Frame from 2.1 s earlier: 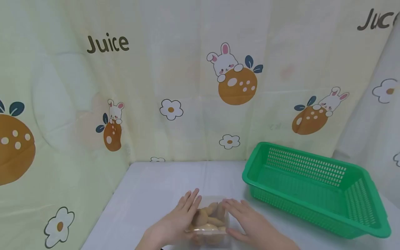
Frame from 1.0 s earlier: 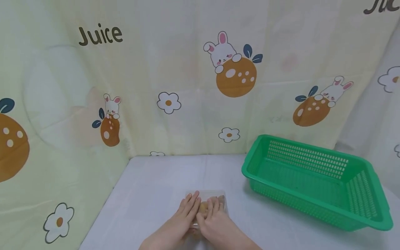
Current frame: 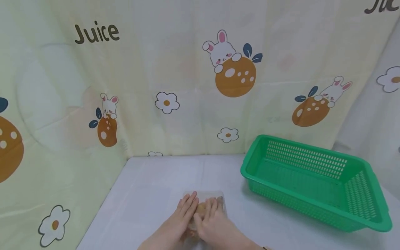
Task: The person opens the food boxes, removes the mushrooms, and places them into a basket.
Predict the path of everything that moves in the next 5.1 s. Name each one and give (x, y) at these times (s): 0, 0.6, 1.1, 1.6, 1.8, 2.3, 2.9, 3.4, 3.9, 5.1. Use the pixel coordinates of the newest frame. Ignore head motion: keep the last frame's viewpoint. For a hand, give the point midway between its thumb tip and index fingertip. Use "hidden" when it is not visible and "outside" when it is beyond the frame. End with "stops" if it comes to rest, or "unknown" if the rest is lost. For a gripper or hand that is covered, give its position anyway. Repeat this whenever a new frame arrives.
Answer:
yellow mushroom: hidden (201, 212) (201, 212) (201, 212) (201, 212) (201, 212) (201, 212) (200, 211) (200, 212) (253, 173)
left hand: (203, 213) (194, 200) (199, 204) stops
right hand: (206, 216) (224, 179) (223, 185) (222, 191) (220, 202) (224, 198) (214, 200) (207, 203) (202, 206) (260, 163)

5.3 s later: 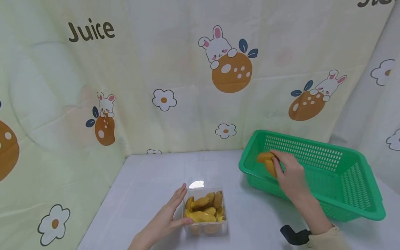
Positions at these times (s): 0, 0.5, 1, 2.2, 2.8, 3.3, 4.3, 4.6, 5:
yellow mushroom: (268, 163) (273, 169) (271, 174) stops
yellow mushroom: (201, 202) (201, 202) (201, 202) (201, 202) (198, 203) (199, 203) (200, 197) (201, 195) (203, 193)
right hand: (275, 155) (279, 160) (275, 167) (212, 197) (208, 202) (207, 201) (211, 191) (213, 190) (216, 187)

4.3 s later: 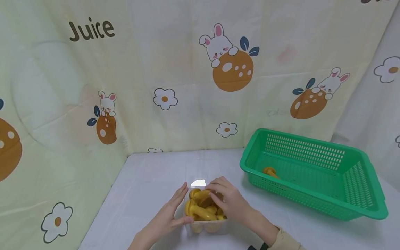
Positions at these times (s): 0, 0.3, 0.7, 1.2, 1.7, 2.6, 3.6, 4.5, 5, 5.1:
yellow mushroom: (201, 195) (202, 194) (203, 191) (219, 173) (263, 158) hidden (275, 176) stops
right hand: (213, 190) (214, 188) (217, 186) (236, 171) (279, 158) (270, 163) (207, 207) (205, 212) stops

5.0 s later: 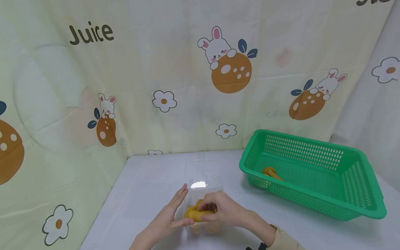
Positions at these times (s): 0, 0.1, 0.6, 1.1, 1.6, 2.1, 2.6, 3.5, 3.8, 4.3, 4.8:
yellow mushroom: (199, 215) (199, 215) (200, 215) (212, 198) (265, 163) (277, 175) hidden hidden hidden hidden hidden
right hand: (205, 214) (206, 213) (206, 213) (219, 195) (271, 164) (287, 165) (252, 170) (207, 200) (212, 202) (212, 201) (213, 191)

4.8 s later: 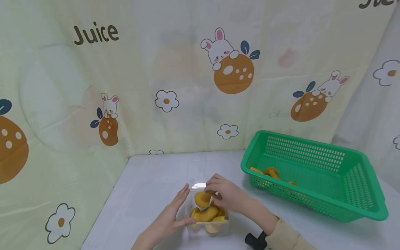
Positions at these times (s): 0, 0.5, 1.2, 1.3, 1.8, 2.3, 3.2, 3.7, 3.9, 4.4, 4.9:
yellow mushroom: (206, 198) (240, 167) (278, 175) (278, 175) hidden hidden hidden hidden hidden hidden hidden
yellow mushroom: (205, 215) (205, 215) (205, 215) (205, 215) (205, 215) (202, 213) (201, 212) (208, 194) (227, 176) (270, 165) (269, 171)
right hand: (215, 192) (252, 166) (284, 159) (283, 158) (245, 171) (206, 207) (206, 210) (216, 191) (233, 176) (276, 165) (273, 167)

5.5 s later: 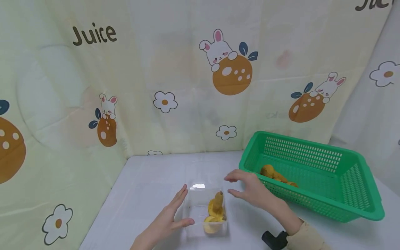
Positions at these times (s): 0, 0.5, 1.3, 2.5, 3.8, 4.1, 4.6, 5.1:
yellow mushroom: (216, 203) (217, 205) (214, 201) (270, 172) (269, 170) (269, 170) (269, 170) hidden
yellow mushroom: (214, 224) (214, 224) (214, 224) (214, 224) (212, 222) (212, 216) (210, 213) (237, 176)
right hand: (232, 183) (221, 196) (221, 192) (279, 164) (220, 212) (220, 209) (220, 205) (252, 171)

